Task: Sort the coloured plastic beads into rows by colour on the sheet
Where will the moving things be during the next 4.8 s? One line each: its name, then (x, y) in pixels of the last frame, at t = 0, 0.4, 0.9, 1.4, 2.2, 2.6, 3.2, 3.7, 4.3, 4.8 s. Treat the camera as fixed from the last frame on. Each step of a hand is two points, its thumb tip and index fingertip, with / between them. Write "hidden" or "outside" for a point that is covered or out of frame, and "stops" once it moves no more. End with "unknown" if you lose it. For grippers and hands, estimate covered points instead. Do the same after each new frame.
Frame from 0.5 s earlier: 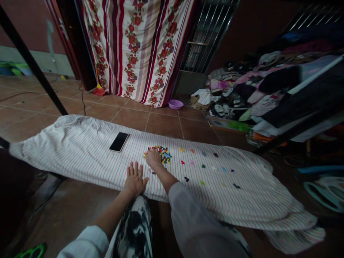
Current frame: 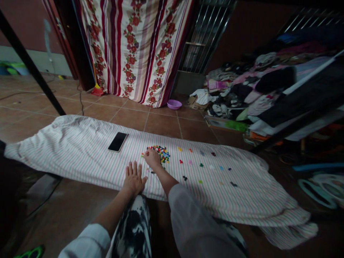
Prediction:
lime green bead: (144, 154) (152, 160) (194, 174) (201, 183) (200, 184) hidden hidden hidden hidden hidden
right hand: (146, 155)/(146, 156) (154, 163)/(153, 162) (197, 179)/(192, 174) (205, 189)/(200, 182) (202, 186)/(198, 181) (201, 183)/(199, 179) (165, 170)/(161, 169) (151, 164)/(151, 164) (150, 165)/(149, 163) (153, 163)/(150, 162)

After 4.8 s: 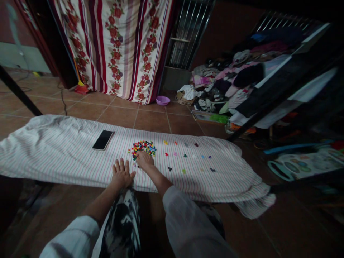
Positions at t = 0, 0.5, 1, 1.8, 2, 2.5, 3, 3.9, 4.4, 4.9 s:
yellow bead: (136, 153) (157, 147) (168, 142) (167, 142) (168, 143) hidden hidden hidden hidden hidden
grey bead: hidden hidden hidden hidden hidden hidden (148, 167) (148, 161) (152, 160) (159, 161)
right hand: (139, 157)/(137, 156) (159, 149)/(156, 148) (171, 143)/(168, 142) (170, 144)/(166, 141) (170, 144)/(167, 141) (161, 149)/(157, 148) (152, 163)/(148, 163) (150, 163)/(147, 163) (152, 162)/(151, 162) unknown

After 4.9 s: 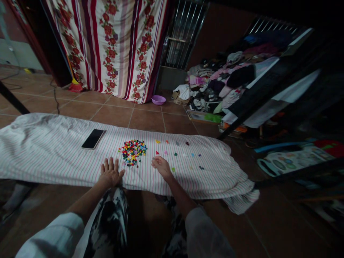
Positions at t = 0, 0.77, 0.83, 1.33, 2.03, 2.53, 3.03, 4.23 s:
grey bead: (149, 159) (162, 160) (163, 160) (176, 153) (180, 145) (179, 144) hidden hidden

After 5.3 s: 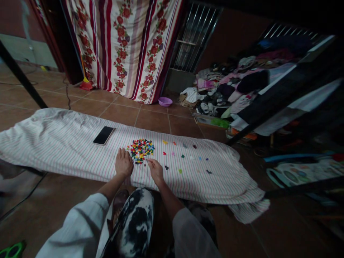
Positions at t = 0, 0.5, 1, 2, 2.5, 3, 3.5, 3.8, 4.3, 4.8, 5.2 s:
dark grey bead: (148, 161) (152, 160) (183, 149) hidden hidden hidden hidden hidden hidden hidden hidden
right hand: (149, 162)/(146, 161) (153, 161)/(150, 159) (184, 151)/(183, 149) unknown

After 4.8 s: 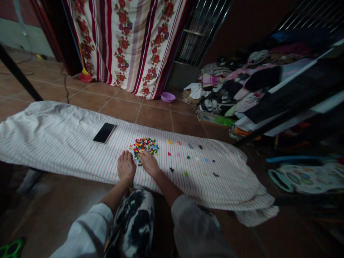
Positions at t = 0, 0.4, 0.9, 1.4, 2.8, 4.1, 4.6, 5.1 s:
beige bead: (139, 154) (138, 155) (146, 154) (167, 158) (197, 174) (197, 174) (198, 174) hidden
right hand: (141, 158)/(137, 158) (140, 159)/(135, 159) (147, 156)/(145, 155) (169, 162)/(166, 160) (198, 176)/(194, 174) (198, 176)/(195, 173) (199, 176)/(196, 173) (197, 171)/(195, 168)

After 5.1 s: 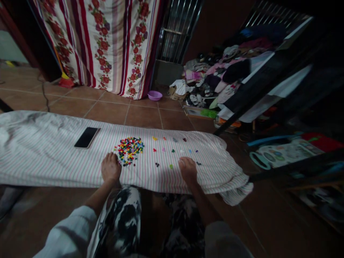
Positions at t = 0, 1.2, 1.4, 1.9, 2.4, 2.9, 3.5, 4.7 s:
pink bead: hidden hidden (118, 161) (116, 159) (121, 156) (155, 148) (164, 149) (161, 149)
right hand: (180, 162)/(179, 159) (118, 161)/(121, 160) (120, 160)/(121, 159) (118, 161)/(120, 160) (122, 158)/(122, 157) (155, 150)/(154, 149) (167, 152)/(165, 151) (119, 159)/(115, 160)

